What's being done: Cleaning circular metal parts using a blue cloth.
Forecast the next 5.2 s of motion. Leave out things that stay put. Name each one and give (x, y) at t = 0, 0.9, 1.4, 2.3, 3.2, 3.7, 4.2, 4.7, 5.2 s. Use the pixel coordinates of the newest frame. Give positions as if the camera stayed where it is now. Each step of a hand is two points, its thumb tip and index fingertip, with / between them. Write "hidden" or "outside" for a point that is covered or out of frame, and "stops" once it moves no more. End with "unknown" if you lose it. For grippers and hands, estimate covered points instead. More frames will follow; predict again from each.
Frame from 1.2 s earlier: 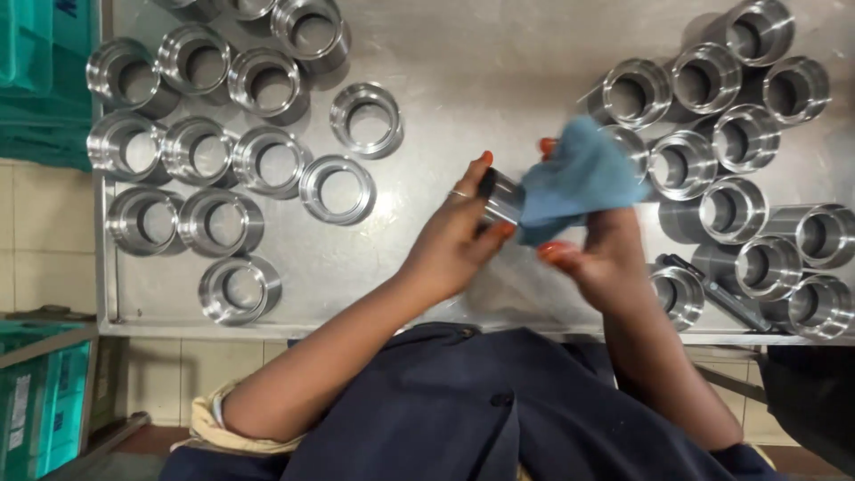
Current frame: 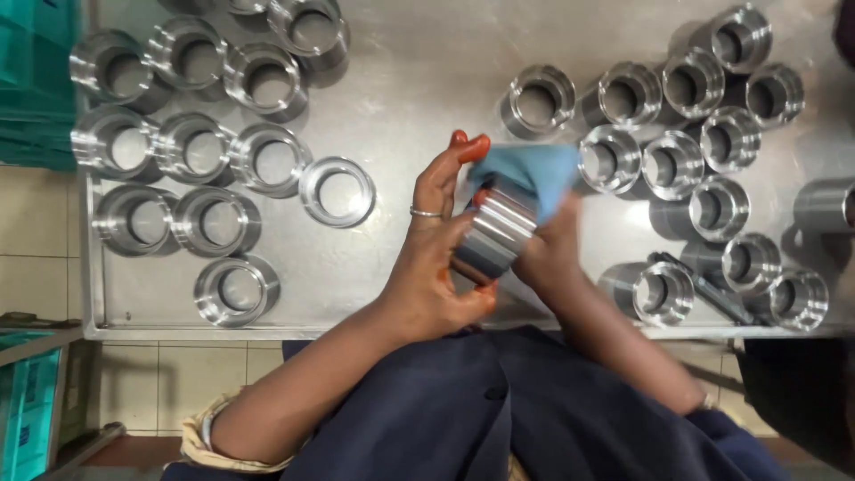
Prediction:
blue cloth: (534, 171) (506, 323) (619, 174) (481, 306) (555, 229) (535, 200) (563, 204) (493, 251) (531, 231)
shiny steel ring: (494, 234) (504, 218) (475, 208) (545, 167) stops
shiny steel ring: (337, 192) (337, 192) (337, 192) (479, 242) (443, 233) (509, 233) (456, 171) (490, 183) (490, 183)
shiny steel ring: (270, 160) (270, 160) (270, 160) (270, 160) (270, 160) (270, 160) (270, 160) (395, 236) (511, 301)
left hand: (498, 283)/(510, 227) (523, 283)/(516, 197) (491, 233)/(485, 218) (480, 280)/(481, 235) (441, 254)/(470, 183) (512, 303)/(515, 257) (460, 187)/(454, 166) (414, 261)/(398, 223) (513, 317)/(517, 268)
right hand: (479, 216)/(491, 176) (582, 175)/(491, 183) (569, 197)/(586, 156) (459, 224)/(465, 204) (476, 284)/(508, 201) (583, 199)/(513, 191) (515, 255)/(535, 184) (473, 264)/(491, 223) (488, 253)/(490, 230)

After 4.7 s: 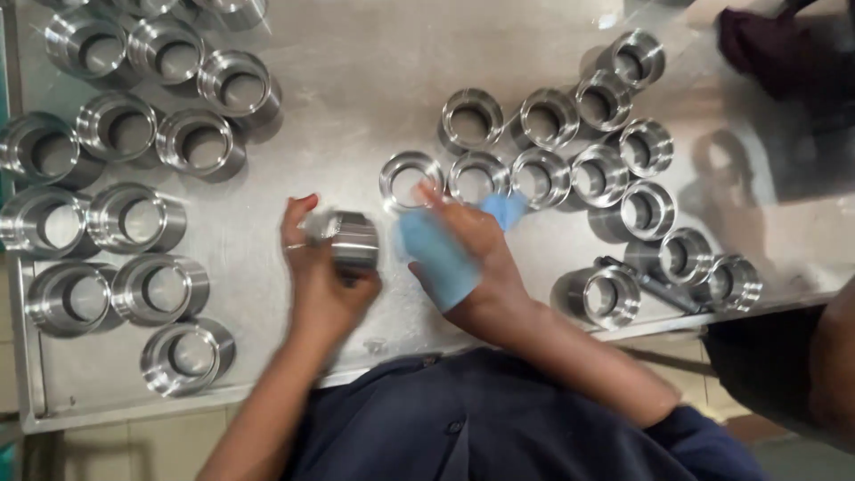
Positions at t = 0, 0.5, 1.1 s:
blue cloth: (444, 251) (476, 229) (460, 289)
shiny steel ring: (345, 243) (429, 280) (388, 244)
left hand: (373, 272)/(353, 236) (470, 313)/(468, 266) (347, 246)/(402, 190)
right hand: (426, 266)/(437, 225) (438, 254)/(438, 232) (430, 291)/(434, 269)

